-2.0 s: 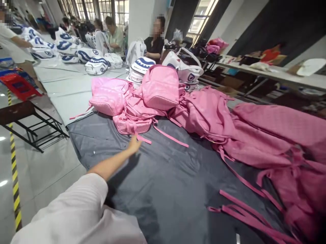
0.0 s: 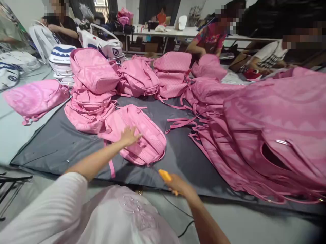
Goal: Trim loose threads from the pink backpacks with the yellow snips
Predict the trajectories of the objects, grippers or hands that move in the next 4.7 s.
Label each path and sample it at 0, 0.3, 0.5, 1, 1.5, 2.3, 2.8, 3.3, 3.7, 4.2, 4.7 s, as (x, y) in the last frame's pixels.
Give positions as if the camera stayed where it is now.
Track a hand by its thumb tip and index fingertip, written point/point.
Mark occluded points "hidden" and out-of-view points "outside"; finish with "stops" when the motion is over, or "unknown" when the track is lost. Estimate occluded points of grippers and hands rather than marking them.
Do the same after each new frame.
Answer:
yellow tool with a long metal tip and hose: (166, 176) (161, 192) (161, 170) (165, 156) (153, 143) (177, 150) (188, 146) (168, 198) (148, 185) (156, 181) (161, 187)
pink patterned backpack: (135, 134) (136, 137) (146, 151) (142, 147) (138, 143) (142, 142) stops
left hand: (140, 133)/(134, 127) (148, 164)/(150, 153) (142, 178)/(148, 174) (129, 158)/(122, 145) (119, 145)/(125, 148) (153, 174)/(153, 161) (153, 165)/(152, 154) (118, 149)/(119, 150) (125, 150)/(130, 153) (125, 147)/(135, 153) (125, 145)/(136, 154)
right hand: (162, 185)/(163, 182) (159, 202)/(160, 204) (161, 174)/(162, 173) (161, 158)/(163, 160) (146, 152)/(150, 153) (175, 152)/(180, 155) (184, 152)/(191, 151) (167, 200)/(172, 203) (146, 189)/(150, 190) (153, 183)/(158, 187) (156, 191)/(161, 196)

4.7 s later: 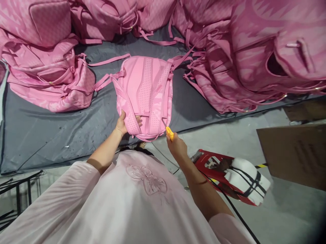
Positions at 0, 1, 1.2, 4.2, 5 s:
yellow tool with a long metal tip and hose: (170, 133) (161, 148) (163, 143) hidden (158, 117)
pink patterned backpack: (145, 97) (147, 96) (159, 87) (149, 98) (157, 98)
left hand: (122, 109)/(137, 114) (154, 127)/(165, 114) (168, 112)/(174, 93) (138, 79)/(136, 93) (140, 75)/(134, 90)
right hand: (167, 138)/(171, 139) (160, 150)/(160, 148) (163, 146)/(163, 145) unknown

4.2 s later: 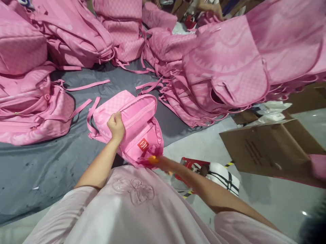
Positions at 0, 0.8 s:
pink patterned backpack: (130, 127) (136, 126)

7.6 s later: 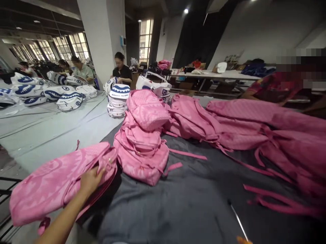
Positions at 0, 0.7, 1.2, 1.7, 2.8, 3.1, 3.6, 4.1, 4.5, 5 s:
pink patterned backpack: (64, 182) (155, 222) outside outside outside outside outside outside outside outside

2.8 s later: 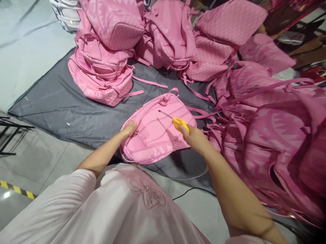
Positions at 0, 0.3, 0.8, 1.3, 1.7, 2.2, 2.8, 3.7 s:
yellow tool with a long metal tip and hose: (180, 124) (171, 142) (195, 152) (210, 173) (210, 177) (161, 174) (161, 163) (165, 173)
pink patterned backpack: (158, 129) (156, 129) (158, 128) (161, 127) (163, 126) (163, 126) (166, 124) (167, 125)
left hand: (137, 122)/(138, 123) (144, 132)/(146, 123) (154, 163)/(161, 148) (160, 143)/(161, 137) (164, 151)/(165, 140) (138, 124)/(139, 127) (142, 121)/(150, 130) (144, 119)/(153, 131)
right hand: (178, 128)/(178, 135) (173, 140)/(178, 144) (195, 150)/(197, 155) (213, 171)/(212, 181) (208, 180)/(210, 183) (159, 176)/(160, 180) (158, 166)/(159, 170) (162, 173)/(160, 176)

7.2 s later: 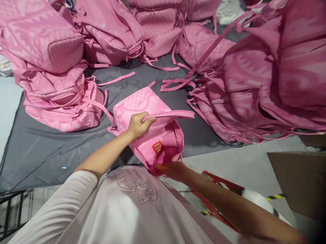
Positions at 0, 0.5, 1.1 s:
pink patterned backpack: (149, 129) (143, 128) (139, 127)
left hand: (154, 115)/(145, 123) (142, 117)/(135, 129) (136, 114)/(130, 126)

